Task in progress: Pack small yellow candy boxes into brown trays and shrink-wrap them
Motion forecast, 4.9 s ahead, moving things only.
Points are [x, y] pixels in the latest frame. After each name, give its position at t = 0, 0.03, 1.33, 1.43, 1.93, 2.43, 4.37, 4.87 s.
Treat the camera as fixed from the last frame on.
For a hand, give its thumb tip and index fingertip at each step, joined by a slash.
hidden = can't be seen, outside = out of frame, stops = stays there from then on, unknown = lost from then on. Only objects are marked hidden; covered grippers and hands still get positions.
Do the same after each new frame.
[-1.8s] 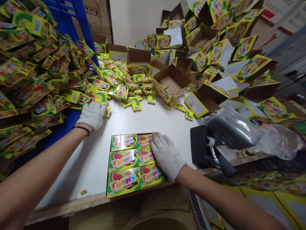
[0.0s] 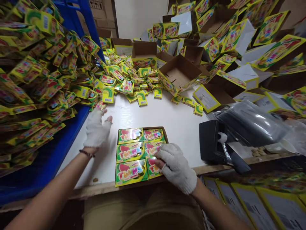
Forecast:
small yellow candy box: [108, 95] [108, 95] [121, 108] [121, 109] [122, 112] [150, 128] [152, 130] [152, 130]
clear plastic cover: [251, 123] [251, 123] [251, 123] [251, 123] [251, 123] [251, 123] [251, 123] [259, 117]
left hand: [111, 118]/[109, 114] [109, 116]/[107, 113] [126, 115]/[121, 106] [124, 117]/[120, 108] [122, 116]/[117, 109] [145, 121]/[144, 121] [146, 144]/[147, 129] [146, 143]/[146, 130]
right hand: [155, 161]/[155, 161] [155, 161]/[155, 161] [155, 141]/[142, 138] [156, 140]/[144, 138] [149, 143]/[146, 142] [154, 122]/[149, 121] unknown

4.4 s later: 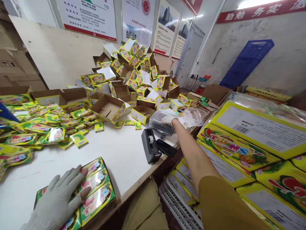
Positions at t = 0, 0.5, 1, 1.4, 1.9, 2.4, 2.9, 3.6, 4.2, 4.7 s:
yellow cardboard tray of candy boxes: [76, 198] [76, 198] [76, 198] [76, 198] [76, 198] [76, 198] [80, 205] [79, 201] [77, 202] [77, 202]
clear plastic cover: [163, 120] [163, 120] [77, 159] [80, 191] [81, 194] [82, 193] [81, 196] [80, 196] [77, 199] [77, 199]
left hand: [85, 188]/[86, 171] [84, 188]/[85, 172] [61, 176]/[35, 144] [46, 181]/[45, 182] [45, 192]/[47, 197] [46, 193]/[46, 200] [65, 193]/[70, 183] [109, 182]/[105, 164] [108, 178]/[104, 162] [108, 177]/[104, 161]

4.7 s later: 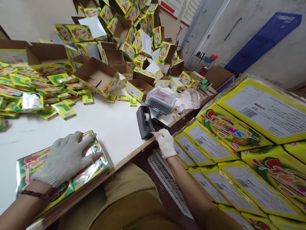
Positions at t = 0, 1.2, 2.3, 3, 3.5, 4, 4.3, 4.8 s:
yellow cardboard tray of candy boxes: [63, 171] [66, 170] [65, 161] [78, 133] stops
clear plastic cover: [63, 169] [66, 168] [65, 160] [77, 131] stops
strip of clear tape: [152, 128] [97, 144] hidden hidden hidden hidden hidden hidden
strip of clear tape: hidden hidden hidden hidden [152, 134] [136, 146] [93, 148] hidden
left hand: [98, 150]/[93, 134] [95, 148]/[95, 139] [58, 192]/[69, 174] [90, 152]/[92, 148] [89, 150]/[90, 152] [86, 157]/[88, 158] [83, 157]/[86, 159] [92, 150]/[90, 151]
right hand: [155, 132]/[157, 138] [97, 146]/[105, 146] [94, 166]/[86, 155] [151, 129]/[153, 133] [151, 138]/[154, 142] [133, 146]/[137, 150] [88, 147]/[100, 151] [94, 149]/[101, 151]

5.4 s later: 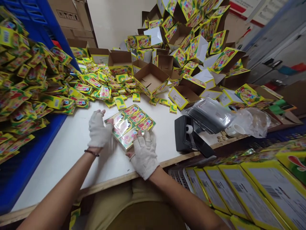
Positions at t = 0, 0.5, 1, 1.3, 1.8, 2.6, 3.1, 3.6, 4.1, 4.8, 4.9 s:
yellow cardboard tray of candy boxes: [131, 127] [137, 132] [138, 128] [139, 123] [140, 122] [140, 124] [140, 124] [140, 125] [139, 123] stops
clear plastic cover: [131, 125] [137, 131] [137, 126] [139, 121] [140, 121] [140, 123] [140, 123] [140, 123] [139, 122] stops
strip of clear tape: hidden hidden hidden hidden [194, 149] [144, 142] hidden hidden hidden hidden hidden
left hand: [113, 121]/[110, 115] [121, 148]/[119, 145] [134, 147]/[136, 149] [142, 142]/[144, 142] [140, 142]/[142, 144] [136, 146]/[141, 141] [142, 142]/[143, 144] [121, 125]/[125, 123] [140, 138]/[142, 139] stops
right hand: [125, 152]/[133, 135] [149, 149]/[142, 145] [198, 144]/[196, 141] [195, 141]/[195, 147] [196, 153]/[196, 160] [143, 142]/[147, 148] [155, 141]/[157, 147] [139, 146]/[133, 135] [198, 141]/[197, 138] [200, 153]/[199, 159] [199, 153]/[198, 159]

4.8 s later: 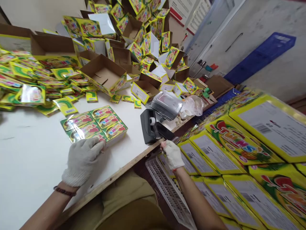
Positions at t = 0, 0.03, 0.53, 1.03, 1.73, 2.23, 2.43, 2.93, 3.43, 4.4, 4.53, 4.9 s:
yellow cardboard tray of candy boxes: [94, 128] [94, 128] [95, 130] [96, 132] [97, 128] [98, 128] [98, 130] [81, 159] [69, 161] [72, 159] [71, 158] [68, 158]
clear plastic cover: [94, 127] [94, 126] [95, 128] [95, 130] [97, 127] [97, 127] [98, 128] [80, 158] [69, 159] [72, 158] [71, 157] [68, 156]
strip of clear tape: [158, 136] [158, 136] [156, 135] [140, 138] [109, 143] hidden hidden hidden hidden hidden hidden hidden
left hand: [100, 145]/[104, 144] [100, 145]/[104, 144] [98, 148]/[101, 150] [97, 150]/[102, 150] [96, 151]/[104, 146] [106, 143]/[108, 145] [101, 147]/[105, 147] [70, 146]/[68, 143] [89, 176]/[96, 160] [87, 174]/[90, 174] [89, 174]/[89, 177] [87, 173]/[87, 175]
right hand: [162, 142]/[163, 147] [161, 142]/[162, 147] [159, 142]/[163, 147] [160, 153]/[164, 157] [106, 142]/[113, 149] [122, 125]/[121, 126] [102, 111]/[99, 107] [105, 160]/[109, 165] [110, 142]/[115, 147] [111, 148]/[113, 147] [110, 152]/[111, 147] [110, 150]/[104, 152]

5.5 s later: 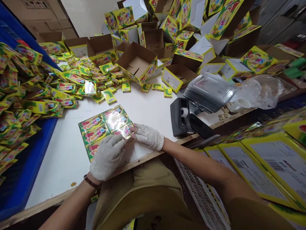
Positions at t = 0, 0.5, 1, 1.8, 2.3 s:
yellow cardboard tray of candy boxes: [106, 134] [105, 128] [105, 123] [105, 125] [107, 125]
clear plastic cover: [106, 132] [105, 126] [105, 122] [105, 124] [107, 124]
strip of clear tape: hidden hidden [191, 132] [163, 151] [122, 132]
left hand: [122, 144]/[127, 142] [120, 139]/[123, 140] [114, 140]/[118, 138] [113, 141]/[118, 141] [113, 141]/[121, 134]
right hand: [136, 138]/[130, 138] [196, 123]/[191, 129] [191, 137]/[193, 143] [160, 153]/[169, 160] [121, 135]/[129, 139]

